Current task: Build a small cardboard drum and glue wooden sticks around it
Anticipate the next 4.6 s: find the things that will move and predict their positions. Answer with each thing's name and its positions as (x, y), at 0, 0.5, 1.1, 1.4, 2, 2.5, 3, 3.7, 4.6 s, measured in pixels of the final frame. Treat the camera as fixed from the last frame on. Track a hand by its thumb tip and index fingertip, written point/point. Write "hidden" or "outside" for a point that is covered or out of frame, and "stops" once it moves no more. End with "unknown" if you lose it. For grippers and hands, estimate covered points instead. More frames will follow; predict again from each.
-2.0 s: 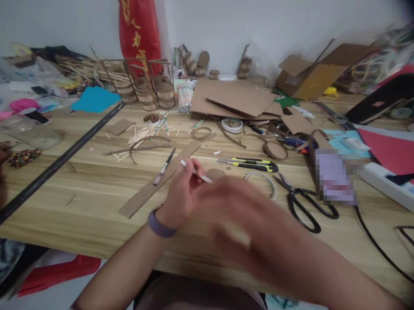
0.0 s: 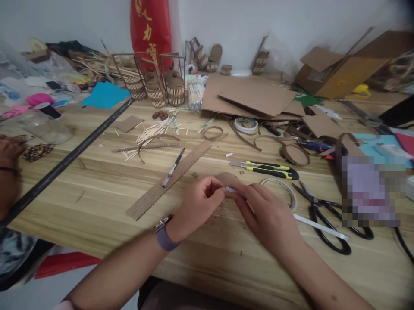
narrow corrugated cardboard strip: (285, 213) (288, 197) (263, 162) (248, 163) (229, 158) (221, 158) (220, 162) (221, 163) (229, 165)
left hand: (225, 189)/(223, 193) (223, 194)/(223, 195) (228, 199)/(225, 204) (228, 200)/(225, 202) (225, 195)/(224, 198) (227, 199)/(227, 203) (227, 200)/(227, 204) (227, 198)/(227, 203) (230, 203)/(230, 207)
right hand: (236, 194)/(231, 188) (235, 196)/(228, 191) (243, 192)/(228, 191) (241, 191)/(229, 186) (233, 196)/(232, 197) (232, 196)/(232, 201) (233, 196)/(231, 202) (233, 197)/(230, 199) (237, 197)/(237, 206)

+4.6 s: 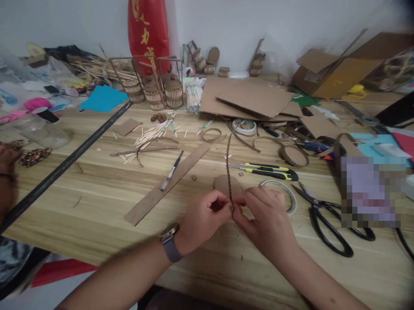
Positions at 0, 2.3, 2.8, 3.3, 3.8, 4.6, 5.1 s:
narrow corrugated cardboard strip: (228, 168) (275, 194) (266, 199) (325, 209) (318, 212) (315, 216) (297, 203)
round cardboard disc: (227, 185) (227, 185) (227, 185) (227, 185) (227, 188) (223, 191) (224, 195)
left hand: (230, 206)/(229, 210) (234, 220)/(227, 218) (229, 215)/(221, 210) (230, 209)/(224, 212) (230, 195)/(224, 185) (209, 193)/(218, 194) (220, 196)/(220, 192)

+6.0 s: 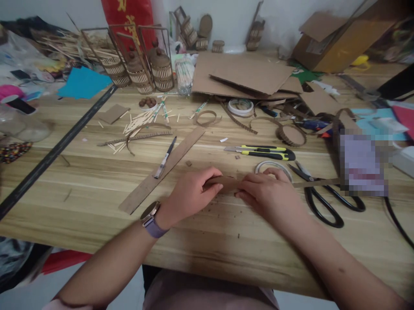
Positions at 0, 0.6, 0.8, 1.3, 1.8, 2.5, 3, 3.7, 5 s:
narrow corrugated cardboard strip: (295, 184) (296, 189) (296, 190) (297, 191) (297, 191) (298, 191) (305, 179) (303, 175) (223, 149)
left hand: (219, 186)/(221, 183) (219, 186)/(221, 183) (218, 186)/(221, 183) (219, 186)/(222, 184) (219, 186)/(222, 184) (215, 188)/(212, 193) (216, 188)/(209, 195) (217, 188)/(210, 195) (215, 180)/(218, 174)
right hand: (239, 189)/(240, 191) (240, 188)/(240, 193) (240, 188)/(240, 193) (241, 188)/(242, 194) (240, 188)/(243, 194) (239, 189)/(239, 191) (244, 183)/(247, 191) (244, 182)/(246, 189) (229, 186)/(242, 193)

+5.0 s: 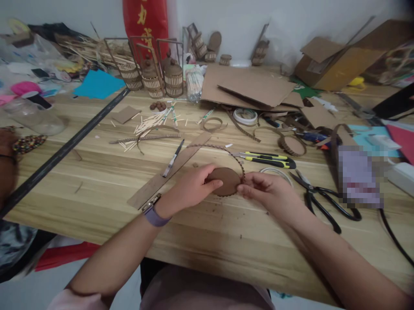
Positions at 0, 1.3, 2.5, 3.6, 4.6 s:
narrow corrugated cardboard strip: (230, 153) (278, 174) (274, 178) (247, 184) (240, 198)
round cardboard disc: (224, 181) (227, 171) (231, 176) (225, 178) (227, 185)
left hand: (221, 182)/(223, 176) (230, 178)/(219, 183) (236, 183)/(232, 181) (235, 184)/(231, 176) (236, 194)/(234, 186)
right hand: (234, 188)/(246, 195) (243, 184)/(241, 180) (245, 188)/(246, 191) (249, 184)/(247, 193) (243, 192)/(246, 196)

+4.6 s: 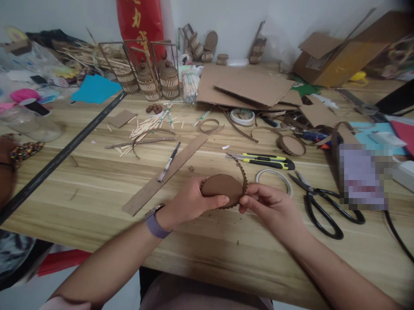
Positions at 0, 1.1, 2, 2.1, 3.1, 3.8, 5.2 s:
narrow corrugated cardboard strip: (235, 203) (231, 209) (227, 216) (227, 216) (225, 198) (224, 199) (239, 208)
round cardboard disc: (222, 189) (220, 197) (219, 203) (219, 201) (225, 207) (225, 209) (232, 219)
left hand: (231, 199)/(229, 190) (230, 196)/(220, 195) (229, 206)/(224, 204) (230, 203)/(223, 196) (237, 208)/(219, 210) (237, 209)/(222, 211) (233, 187)/(252, 231)
right hand: (238, 197)/(241, 200) (236, 195)/(235, 191) (232, 201)/(230, 202) (233, 200)/(231, 200) (236, 200)/(233, 200) (238, 203)/(230, 203) (233, 212)/(229, 213)

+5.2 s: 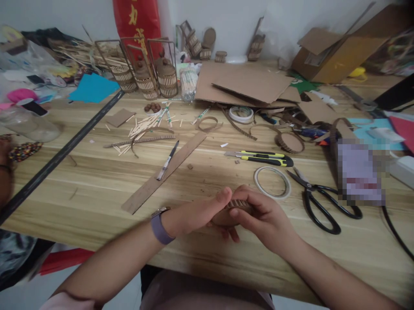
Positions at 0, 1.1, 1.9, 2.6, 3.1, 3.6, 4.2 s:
narrow corrugated cardboard strip: (237, 204) (239, 193) (239, 187) (236, 181) (234, 187) (235, 190) (234, 185)
round cardboard disc: (230, 215) (237, 210) (238, 205) (236, 200) (234, 207) (235, 212) (236, 205)
left hand: (231, 184)/(250, 227) (232, 196)/(225, 202) (229, 192)/(224, 203) (231, 190)/(229, 190) (232, 192)/(231, 193) (231, 193)/(229, 201) (245, 207)/(241, 194)
right hand: (231, 209)/(227, 210) (235, 195)/(236, 202) (233, 192)/(234, 196) (239, 187)/(231, 180) (238, 189)/(228, 186) (238, 191)/(230, 194) (243, 195)/(238, 187)

